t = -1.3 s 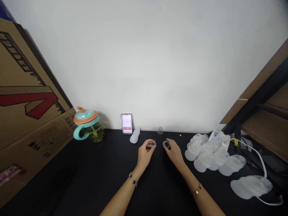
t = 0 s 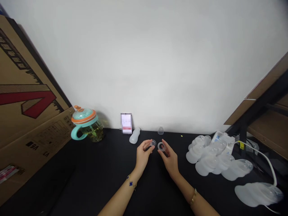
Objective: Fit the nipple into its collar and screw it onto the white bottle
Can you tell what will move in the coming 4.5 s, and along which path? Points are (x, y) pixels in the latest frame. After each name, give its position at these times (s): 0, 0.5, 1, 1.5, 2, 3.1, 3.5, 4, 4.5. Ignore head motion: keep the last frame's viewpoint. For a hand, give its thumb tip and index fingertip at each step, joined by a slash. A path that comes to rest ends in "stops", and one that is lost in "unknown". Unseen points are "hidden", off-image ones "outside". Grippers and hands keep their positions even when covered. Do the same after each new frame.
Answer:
clear silicone nipple: (153, 143) (152, 142) (154, 144) (152, 145) (153, 145) (155, 150) (157, 150) stops
left hand: (155, 146)/(153, 141) (154, 144)/(154, 142) (152, 143)/(155, 144) (150, 141)/(154, 145) (155, 147)/(152, 146) (159, 150)/(157, 148) (158, 152)/(159, 147) (157, 152)/(160, 146) (159, 153)/(161, 145)
right hand: (159, 150)/(162, 140) (163, 148)/(161, 143) (167, 142)/(161, 146) (168, 142)/(161, 146) (160, 149)/(163, 142) (163, 144)/(158, 147) (162, 144)/(157, 149) stops

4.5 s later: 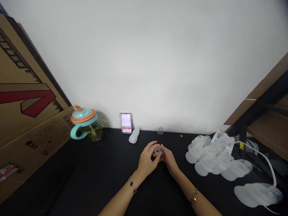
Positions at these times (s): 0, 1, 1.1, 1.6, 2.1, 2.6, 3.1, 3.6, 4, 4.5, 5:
clear silicone nipple: (158, 151) (158, 149) (158, 149) (158, 150) (158, 150) (157, 150) (157, 150) (158, 148) (155, 145) stops
left hand: (159, 153)/(160, 145) (158, 153)/(160, 147) (158, 153)/(161, 147) (158, 153)/(160, 147) (157, 152)/(159, 146) (157, 153)/(158, 146) (157, 152)/(156, 144) (157, 150)/(157, 149) (154, 146)/(154, 146) (156, 148)/(156, 146) (155, 149)/(156, 149)
right hand: (161, 144)/(156, 150) (162, 144)/(157, 150) (161, 144)/(157, 150) (161, 145)/(157, 151) (160, 144)/(157, 151) (160, 145)/(156, 150) (160, 144)/(156, 149) (160, 145)/(156, 144) (157, 149)/(157, 143) (156, 149)/(154, 149) (156, 149)/(154, 148)

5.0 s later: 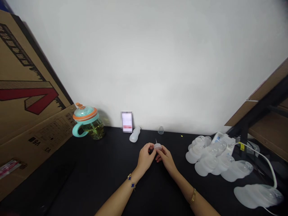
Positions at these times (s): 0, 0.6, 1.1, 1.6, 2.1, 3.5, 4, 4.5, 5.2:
left hand: (155, 148)/(156, 148) (155, 148)/(156, 150) (155, 149)/(154, 152) (155, 149)/(156, 151) (155, 149)/(154, 153) stops
right hand: (156, 149)/(155, 148) (156, 149)/(155, 150) (156, 149)/(155, 152) (156, 149)/(155, 151) (156, 149)/(156, 152) (156, 148)/(157, 153) stops

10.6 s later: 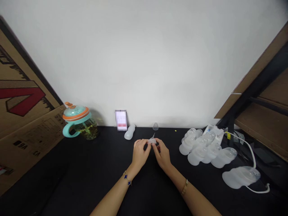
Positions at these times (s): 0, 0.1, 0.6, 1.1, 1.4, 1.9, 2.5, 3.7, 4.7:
clear silicone nipple: (153, 138) (153, 137) (153, 139) (153, 145) (152, 146) (153, 139) (153, 141) stops
translucent collar ring: (152, 142) (152, 141) (152, 142) (153, 147) (152, 148) (152, 142) stops
right hand: (154, 144)/(153, 140) (154, 144)/(153, 140) (154, 145)/(153, 142) (157, 148)/(154, 144) (157, 150)/(154, 145) (154, 145)/(153, 141) (154, 143)/(153, 140) (154, 144)/(153, 140) (155, 140)/(152, 141)

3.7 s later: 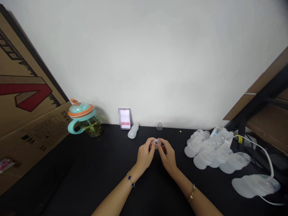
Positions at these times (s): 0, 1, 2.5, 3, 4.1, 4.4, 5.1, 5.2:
left hand: (155, 143)/(157, 142) (156, 142)/(157, 142) (156, 143)/(152, 139) (152, 144)/(151, 141) (154, 146)/(155, 144) (155, 144)/(156, 143) (155, 145)/(153, 148) (155, 144)/(153, 148)

